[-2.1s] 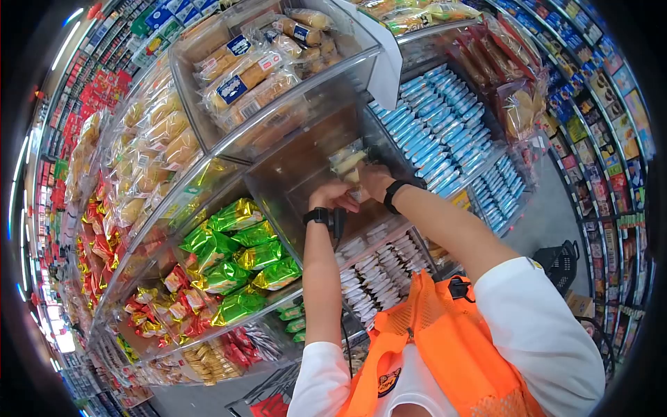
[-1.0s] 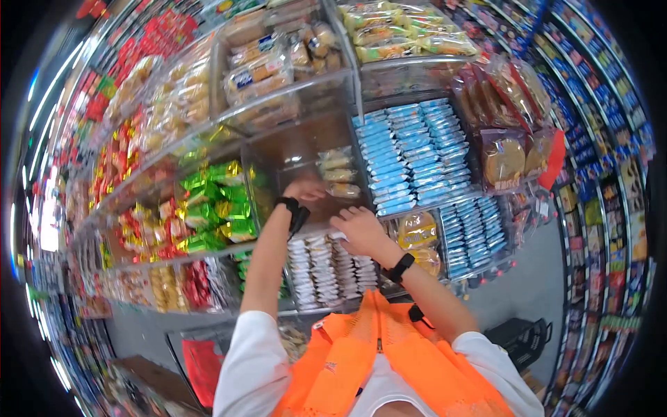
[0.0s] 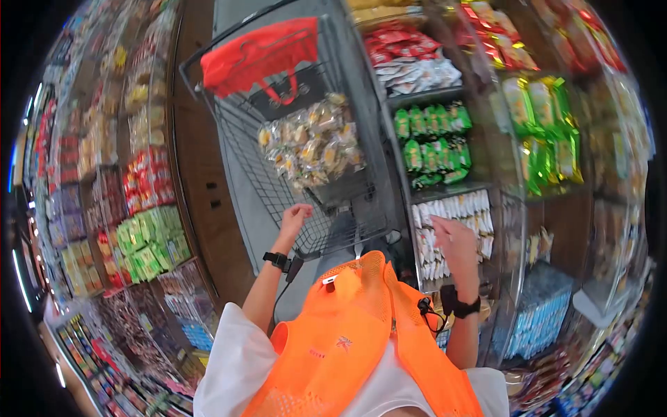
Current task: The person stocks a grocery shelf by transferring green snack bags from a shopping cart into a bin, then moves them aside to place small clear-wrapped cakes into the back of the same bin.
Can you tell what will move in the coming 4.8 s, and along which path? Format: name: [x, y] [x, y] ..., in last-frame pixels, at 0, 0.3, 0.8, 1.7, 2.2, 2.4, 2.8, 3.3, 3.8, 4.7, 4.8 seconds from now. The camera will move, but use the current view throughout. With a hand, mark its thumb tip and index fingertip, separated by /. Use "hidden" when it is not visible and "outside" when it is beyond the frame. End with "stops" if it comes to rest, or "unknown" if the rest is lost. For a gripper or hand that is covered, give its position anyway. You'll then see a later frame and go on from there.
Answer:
clear-wrapped cakes with green and blue label: hidden hidden [340, 151] [337, 123] [341, 137] [356, 168] [396, 224] [472, 273] [496, 304] [566, 251] [562, 226]
bunch of clear-wrapped cakes: hidden hidden [290, 139] [287, 109] [302, 117] [321, 133] [379, 195] [500, 318] [534, 359] [608, 256] [607, 247]
small clear-wrapped yellow cake: hidden hidden hidden [282, 118] [288, 129] [303, 148] [335, 193] [448, 264] [495, 302] [557, 225] [556, 219]
left hand: [307, 205]/[312, 207] [306, 171]/[299, 163] [308, 154]/[295, 145] [292, 117]/[290, 116] [300, 133]/[298, 127] [310, 157]/[314, 145] [330, 207]/[347, 188] [457, 277]/[463, 253] [509, 291]/[515, 296] [569, 223]/[571, 227] [566, 218]/[569, 221]
right hand: [437, 229]/[434, 219] [334, 177]/[339, 167] [322, 150]/[332, 143] [326, 120]/[327, 118] [338, 127]/[333, 122] [357, 159]/[355, 144] [418, 229]/[402, 195] [497, 304]/[489, 276] [513, 342]/[514, 323] [583, 257]/[593, 247] [569, 240]/[589, 228]

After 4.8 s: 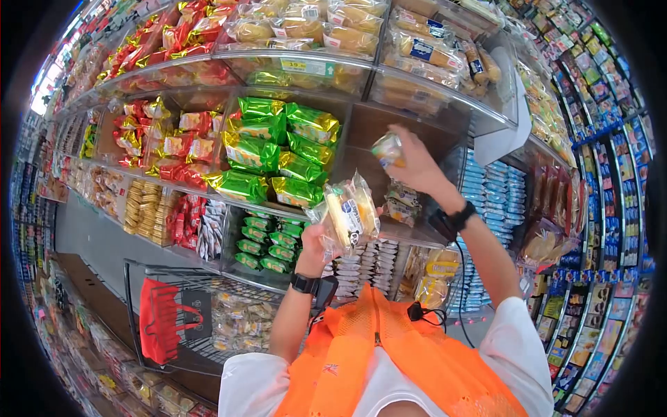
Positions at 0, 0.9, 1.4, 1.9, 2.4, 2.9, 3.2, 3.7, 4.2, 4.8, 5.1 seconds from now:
clear-wrapped cakes with green and blue label: [389, 150] [363, 156] stops
bunch of clear-wrapped cakes: [349, 213] [338, 227] [385, 199] [356, 181] [352, 178] [352, 176] [362, 176] stops
small clear-wrapped yellow cake: [326, 226] [318, 236] [351, 234] [344, 224] [348, 221] [352, 222] [357, 220] [388, 193] [373, 191] [359, 189] [366, 200]
left hand: [321, 226]/[353, 184] [318, 243]/[341, 209] [361, 234]/[352, 202] [358, 217]/[344, 205] [362, 218]/[348, 206] [363, 216]/[346, 204] [369, 212]/[346, 196] [362, 201]/[353, 175] [348, 198]/[346, 194] [349, 198]/[351, 198] [349, 198]/[350, 199]
right hand: [391, 170]/[391, 130] [362, 180]/[363, 160] [383, 210]/[390, 184] [362, 193]/[353, 168] [356, 187]/[348, 170] [356, 188]/[355, 169] [354, 193]/[358, 181] [382, 197]/[384, 183] [352, 204]/[349, 191] [356, 203]/[349, 182] [399, 210]/[386, 182]

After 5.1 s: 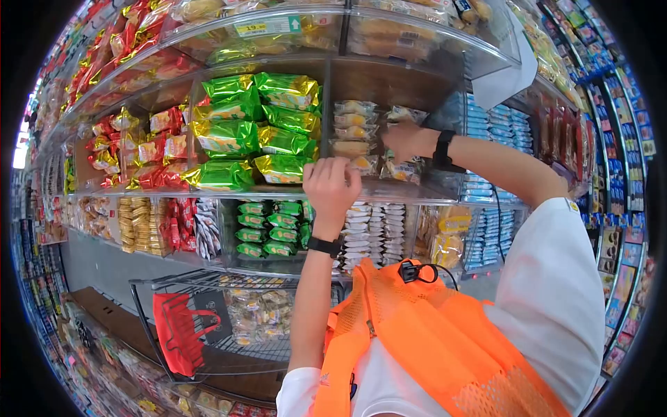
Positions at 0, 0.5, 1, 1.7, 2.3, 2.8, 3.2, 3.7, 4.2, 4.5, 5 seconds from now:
small clear-wrapped yellow cake: [363, 164] [363, 164] [370, 165] [380, 167] [384, 165] [391, 161] [402, 160] [419, 158] [442, 156] stops
small clear-wrapped cake: [401, 171] [409, 174] [407, 166] [405, 155] [408, 155] [378, 144] [381, 145] [385, 147] stops
small clear-wrapped cake: [403, 132] [403, 132] [403, 132] [403, 132] [403, 132] [403, 132] [403, 132] [403, 132] [397, 145] [381, 163] [381, 156]
left hand: [343, 165]/[345, 166] [344, 165]/[347, 167] [347, 165]/[349, 167] [351, 177]/[361, 154] [346, 184]/[355, 156] [350, 176]/[349, 163] [341, 181]/[350, 161] [343, 183]/[352, 164] [364, 157]/[364, 144] [371, 148]/[355, 145] [358, 155]/[355, 138]
right hand: [401, 168]/[381, 140] [414, 183]/[394, 143] [349, 192]/[337, 169] [405, 159]/[399, 152] [407, 168]/[400, 156] [361, 144]/[357, 132] [349, 144]/[346, 142] [349, 150]/[343, 141] [416, 150]/[412, 141] [397, 167]/[393, 158] [393, 152]/[389, 148]

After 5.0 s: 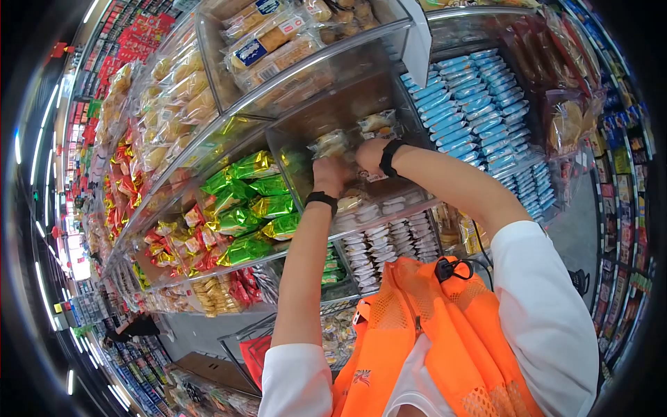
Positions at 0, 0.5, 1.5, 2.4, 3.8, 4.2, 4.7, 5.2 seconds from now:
clear-wrapped cakes with green and blue label: [328, 144] [328, 144] [328, 144] [328, 144] [326, 141] [326, 139] [361, 118] [376, 121]
small clear-wrapped cake: [371, 172] [351, 172] [348, 177] [337, 180] [337, 180] [337, 180] [337, 180] hidden
small clear-wrapped cake: [377, 123] [377, 123] [377, 123] [377, 123] [377, 123] [371, 128] [376, 135] [380, 139]
left hand: [347, 183]/[338, 169] [339, 180]/[331, 166] [334, 185]/[331, 170] [343, 216]/[343, 200] [314, 153]/[307, 138] [314, 155]/[308, 141] [349, 125]/[350, 113] [360, 131]/[363, 123]
right hand: [373, 168]/[370, 165] [361, 180]/[360, 176] [353, 189]/[367, 189] [355, 196]/[366, 200] [329, 160]/[335, 140] [373, 142]/[365, 118] [376, 150]/[369, 135] [378, 159]/[369, 142]

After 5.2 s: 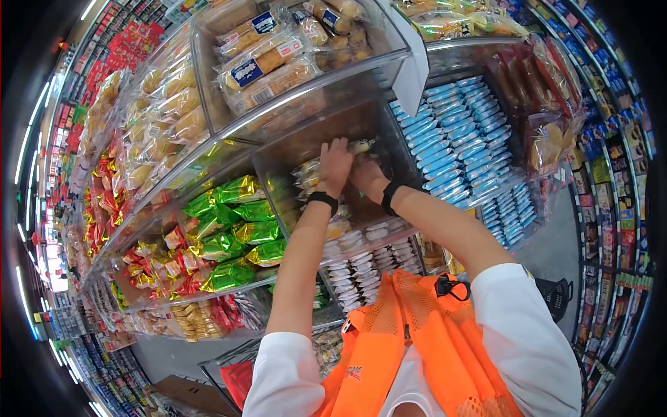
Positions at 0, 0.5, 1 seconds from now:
small clear-wrapped cake: [364, 165] [354, 175] [360, 184]
right hand: [362, 185]/[353, 168] [361, 167]/[357, 162] [358, 169]/[355, 165]

